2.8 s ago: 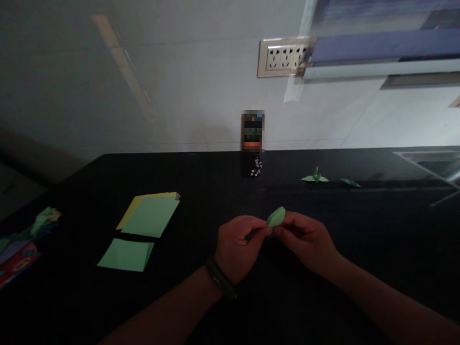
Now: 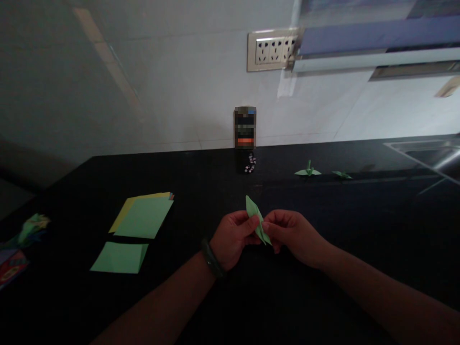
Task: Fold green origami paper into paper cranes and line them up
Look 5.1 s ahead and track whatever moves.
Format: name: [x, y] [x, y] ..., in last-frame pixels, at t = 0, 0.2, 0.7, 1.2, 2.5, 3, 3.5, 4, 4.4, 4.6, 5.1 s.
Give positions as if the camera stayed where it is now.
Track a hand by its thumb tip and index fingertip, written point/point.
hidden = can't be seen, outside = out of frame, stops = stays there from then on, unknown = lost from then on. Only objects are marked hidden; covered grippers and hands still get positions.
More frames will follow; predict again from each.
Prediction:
partly folded green paper crane: [258, 220] [257, 220] [252, 216] [248, 214] [243, 209] [244, 212] [247, 218] [267, 219] [263, 223] stops
left hand: [263, 216]/[262, 223] [265, 220]/[262, 223] [260, 216]/[258, 221] [257, 211]/[252, 219] [254, 209]/[249, 210] [260, 217]/[253, 213] [258, 215]/[256, 217] [269, 228]/[265, 229] [270, 226]/[268, 224] [269, 225]/[268, 229] [270, 227]/[268, 232]
right hand: [260, 225]/[265, 233] [258, 223]/[265, 233] [257, 226]/[261, 235] [257, 227]/[260, 238] [264, 226]/[260, 222] [266, 223]/[264, 222] [262, 226]/[262, 224] [272, 214]/[273, 213] [263, 221]/[263, 221] [264, 221]/[262, 222] [265, 222]/[266, 226]

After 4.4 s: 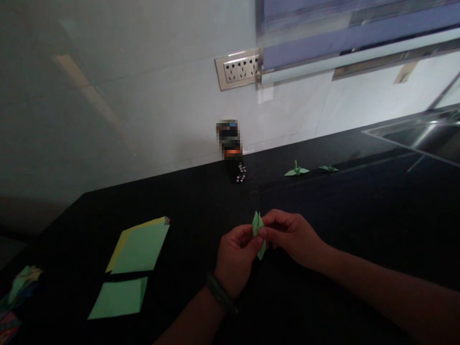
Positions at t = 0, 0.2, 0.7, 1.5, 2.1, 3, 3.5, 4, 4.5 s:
left hand: [266, 235]/[264, 233] [264, 235]/[265, 239] [266, 236]/[266, 241] [266, 237]/[266, 244] [267, 239]/[267, 246] [264, 236]/[262, 229] [261, 236]/[266, 222] [260, 235]/[267, 232] [257, 235]/[266, 237]
right hand: [258, 232]/[259, 231] [259, 232]/[258, 232] [261, 233]/[263, 236] [261, 230]/[264, 234] [262, 229]/[268, 239] [258, 232]/[264, 235] [261, 230]/[267, 234] [259, 231]/[266, 236] [259, 232]/[261, 233]

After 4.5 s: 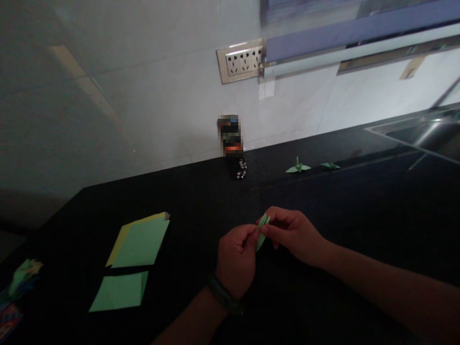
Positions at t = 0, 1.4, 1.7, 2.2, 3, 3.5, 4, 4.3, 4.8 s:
left hand: [257, 231]/[266, 233] [263, 232]/[267, 242] [264, 233]/[270, 244] [264, 230]/[269, 240] [255, 223]/[254, 226] [262, 231]/[258, 230] [264, 228]/[264, 232] [260, 231]/[260, 224] [260, 230]/[261, 236]
right hand: [259, 228]/[262, 229] [258, 232]/[263, 231] [260, 229]/[265, 234] [260, 229]/[264, 231] [256, 228]/[262, 232] [264, 230]/[264, 231] [259, 228]/[264, 230] [261, 231]/[267, 233] [263, 237]/[267, 236]

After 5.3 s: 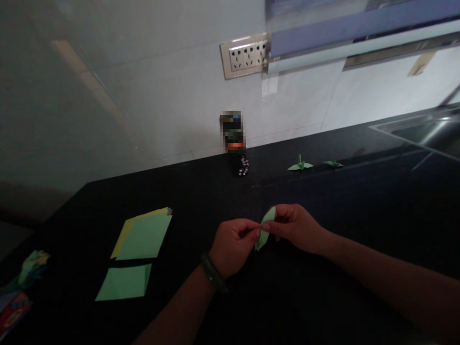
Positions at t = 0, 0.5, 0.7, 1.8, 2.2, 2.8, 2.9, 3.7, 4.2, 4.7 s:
partly folded green paper crane: [266, 227] [267, 225] [267, 228] [260, 219] stops
left hand: [261, 231]/[265, 233] [266, 231]/[264, 233] [270, 232]/[263, 235] [263, 222]/[260, 221] [263, 225]/[262, 225] [264, 226]/[265, 226] [263, 226]/[264, 225] [267, 228]/[270, 228] [263, 221]/[264, 226] [267, 228]/[267, 227]
right hand: [262, 228]/[266, 230] [262, 225]/[267, 231] [264, 219]/[270, 232] [264, 222]/[266, 219] [265, 222]/[261, 218] [264, 222]/[266, 218] [265, 223]/[266, 220] [265, 226]/[263, 222] [268, 227]/[258, 228] [266, 223]/[260, 223]

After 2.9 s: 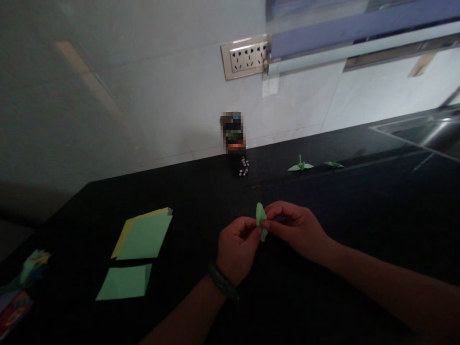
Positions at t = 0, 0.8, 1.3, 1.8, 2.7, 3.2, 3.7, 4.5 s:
partly folded green paper crane: [262, 220] [263, 220] [259, 222] [262, 222] [249, 211] [263, 216] [260, 236] [260, 229]
left hand: [264, 227]/[264, 227] [267, 230]/[270, 230] [263, 223]/[264, 227] [268, 230]/[267, 228] [254, 217]/[256, 215] [259, 222]/[265, 213] [260, 221]/[247, 207] [261, 222]/[260, 222]
right hand: [265, 225]/[266, 222] [265, 228]/[263, 224] [268, 228]/[258, 229] [266, 224]/[260, 225] [260, 234]/[245, 219] [263, 223]/[267, 194] [262, 239]/[261, 237] [260, 224]/[266, 230]

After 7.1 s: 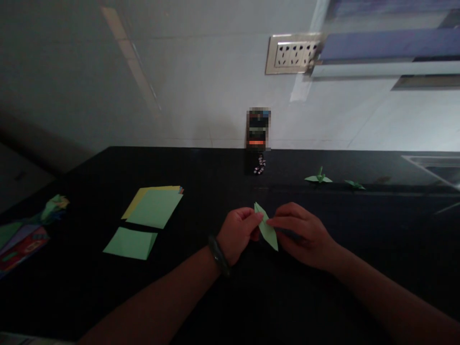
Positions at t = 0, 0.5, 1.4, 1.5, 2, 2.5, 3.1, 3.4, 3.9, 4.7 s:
partly folded green paper crane: [267, 227] [267, 221] [269, 218] [269, 216] [272, 216] [280, 235] [274, 223] [268, 213] stops
left hand: [266, 213]/[263, 225] [272, 218]/[269, 233] [270, 215]/[271, 229] [277, 222]/[273, 231] [277, 228]/[270, 242] [283, 242]/[283, 251] [278, 231]/[274, 245] [273, 219]/[272, 236] [269, 216]/[267, 219] [272, 222]/[270, 220]
right hand: [280, 232]/[266, 224] [272, 232]/[268, 236] [268, 223]/[277, 228] [270, 223]/[277, 228] [275, 221]/[284, 230] [274, 223]/[287, 234] [274, 218]/[278, 228] [270, 223]/[273, 228] [277, 217]/[278, 221] [274, 226]/[274, 228]

